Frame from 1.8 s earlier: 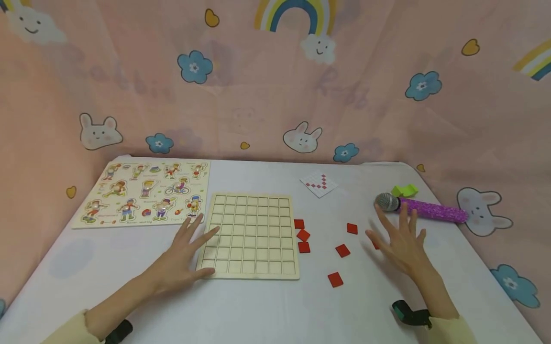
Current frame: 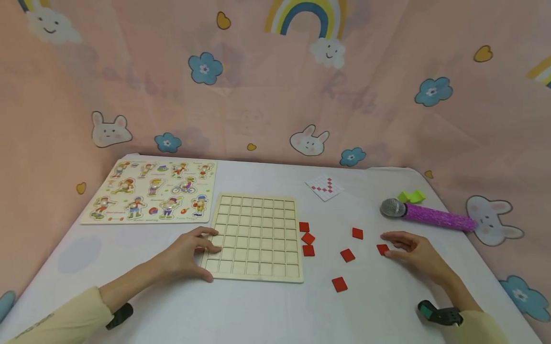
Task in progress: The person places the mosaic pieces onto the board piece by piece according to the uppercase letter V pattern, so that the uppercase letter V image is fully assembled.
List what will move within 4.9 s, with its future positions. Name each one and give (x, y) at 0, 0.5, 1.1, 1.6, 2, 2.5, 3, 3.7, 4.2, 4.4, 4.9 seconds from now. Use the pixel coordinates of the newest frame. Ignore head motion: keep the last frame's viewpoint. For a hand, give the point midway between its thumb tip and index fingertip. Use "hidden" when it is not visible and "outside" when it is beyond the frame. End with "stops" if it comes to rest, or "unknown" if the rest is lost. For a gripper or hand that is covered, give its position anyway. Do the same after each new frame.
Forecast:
red square tile: (382, 249) (382, 248) (363, 242) (323, 239) (289, 244) (265, 251) (257, 254) stops
right hand: (391, 242) (392, 245) (373, 239) (333, 236) (300, 242) (276, 251) (268, 253) (266, 252) (307, 241) (331, 235) (366, 234)

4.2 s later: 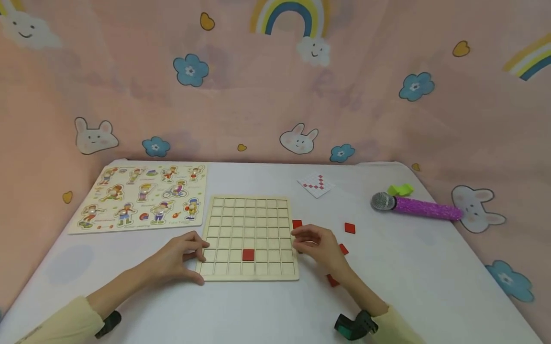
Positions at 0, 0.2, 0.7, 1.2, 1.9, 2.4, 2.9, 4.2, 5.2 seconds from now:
red square tile: (350, 227) (350, 227) (350, 228) (350, 226) (337, 231) (318, 233) (300, 233) (246, 241) (237, 242)
right hand: (301, 238) (325, 231) (358, 228) (360, 225) (349, 229) (330, 230) (311, 231) (257, 238) (249, 237)

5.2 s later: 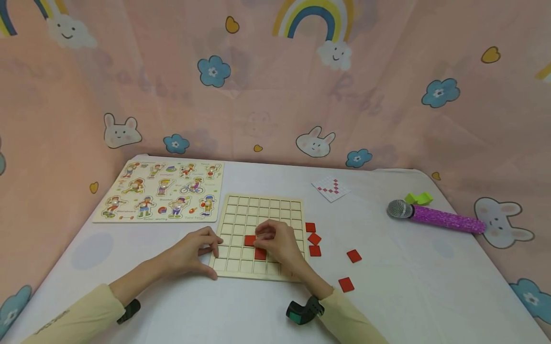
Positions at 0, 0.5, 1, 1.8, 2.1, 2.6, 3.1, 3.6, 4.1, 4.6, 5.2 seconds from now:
red square tile: (354, 256) (354, 256) (354, 256) (354, 256) (353, 258) (354, 249) (338, 237) (314, 237) (292, 224) (269, 225) (248, 227)
right hand: (262, 237) (270, 235) (323, 234) (364, 253) (364, 254) (365, 244) (350, 233) (324, 224) (304, 221) (281, 223) (258, 224)

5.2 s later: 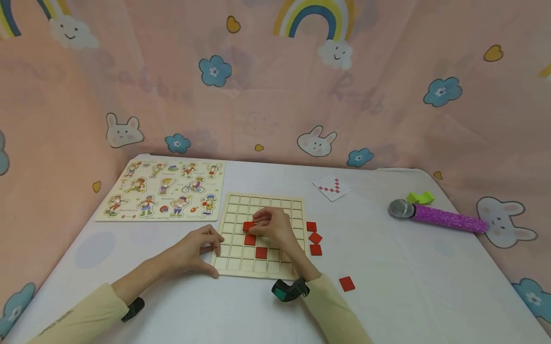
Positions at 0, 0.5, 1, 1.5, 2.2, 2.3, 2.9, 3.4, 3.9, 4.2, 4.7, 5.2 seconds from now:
red square tile: (347, 284) (347, 284) (347, 284) (347, 284) (347, 284) (347, 284) (347, 284) (341, 266) (308, 230) (276, 222) (239, 216) (230, 215)
right hand: (259, 223) (254, 224) (253, 224) (253, 223) (296, 231) (312, 234) (357, 278) (351, 263) (318, 228) (286, 220) (249, 213) (242, 212)

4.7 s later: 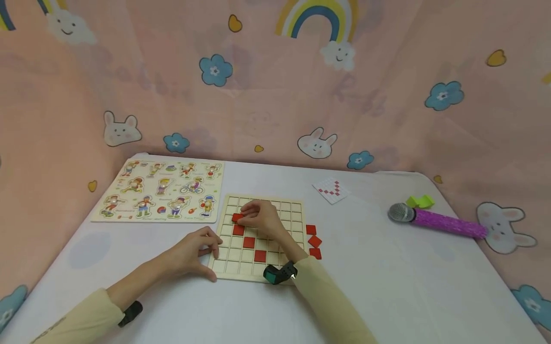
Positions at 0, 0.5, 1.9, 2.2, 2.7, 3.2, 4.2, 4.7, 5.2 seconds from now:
red square tile: (315, 242) (315, 242) (315, 239) (315, 238) (320, 238) (321, 245) (291, 248) (282, 246) (278, 245)
right hand: (248, 215) (241, 214) (324, 238) (324, 237) (330, 237) (331, 244) (303, 247) (293, 245) (290, 244)

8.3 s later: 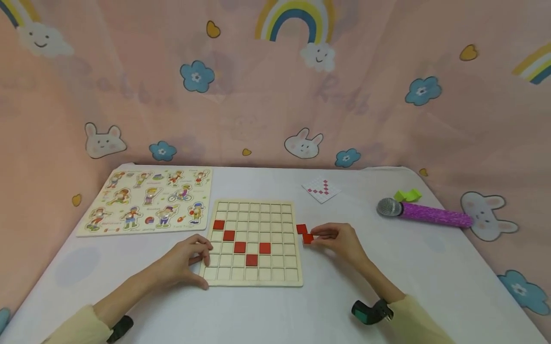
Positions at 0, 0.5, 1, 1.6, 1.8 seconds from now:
red square tile: (308, 238) (302, 234) (295, 235) (285, 235) (281, 236)
right hand: (320, 237) (314, 232) (306, 233) (295, 233) (292, 233)

